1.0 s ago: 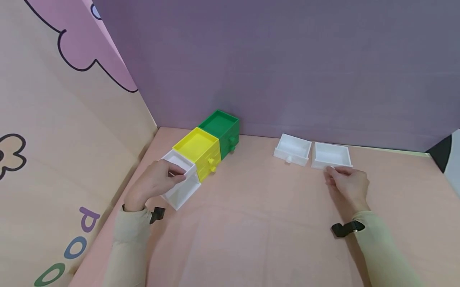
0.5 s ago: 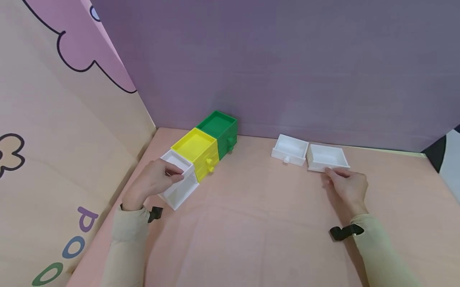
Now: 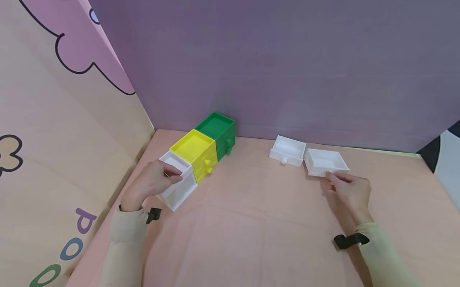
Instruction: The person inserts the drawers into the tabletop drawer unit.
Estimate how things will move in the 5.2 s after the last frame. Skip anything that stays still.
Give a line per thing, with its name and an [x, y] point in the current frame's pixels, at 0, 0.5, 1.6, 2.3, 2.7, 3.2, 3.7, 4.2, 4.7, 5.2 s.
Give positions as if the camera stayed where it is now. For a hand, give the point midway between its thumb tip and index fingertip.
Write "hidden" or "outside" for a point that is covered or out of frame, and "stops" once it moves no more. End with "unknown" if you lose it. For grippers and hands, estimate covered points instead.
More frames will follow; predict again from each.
small white plastic drawer with knob: [326, 162] [326, 164] [291, 177] [260, 189] [243, 194] [220, 201] [200, 203] [193, 200] [188, 198] [185, 196]
right hand: [334, 172] [337, 175] [304, 188] [277, 200] [262, 204] [241, 210] [221, 210] [214, 206] [207, 204] [201, 198]

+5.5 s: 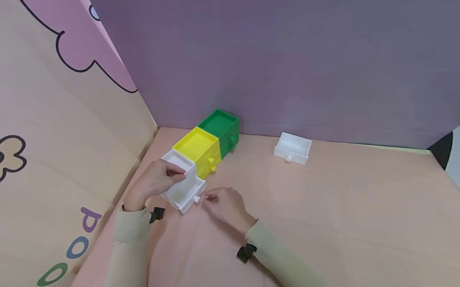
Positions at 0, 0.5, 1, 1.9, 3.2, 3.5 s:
right hand: [210, 198] [204, 197] [201, 194] [212, 187] [288, 160] [292, 161]

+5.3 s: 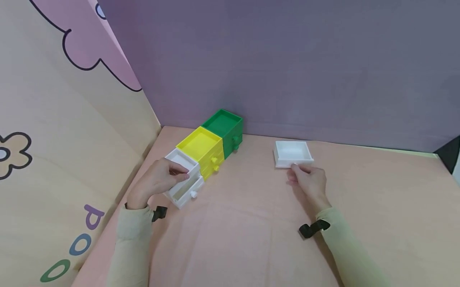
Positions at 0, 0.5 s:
small white plastic drawer with knob: [293, 154] [281, 159]
right hand: [299, 166] [290, 172]

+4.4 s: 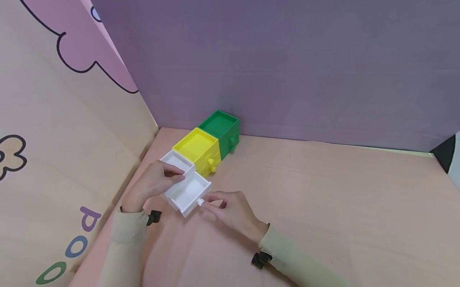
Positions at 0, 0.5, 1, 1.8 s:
right hand: [212, 203] [211, 202] [208, 198] [200, 189]

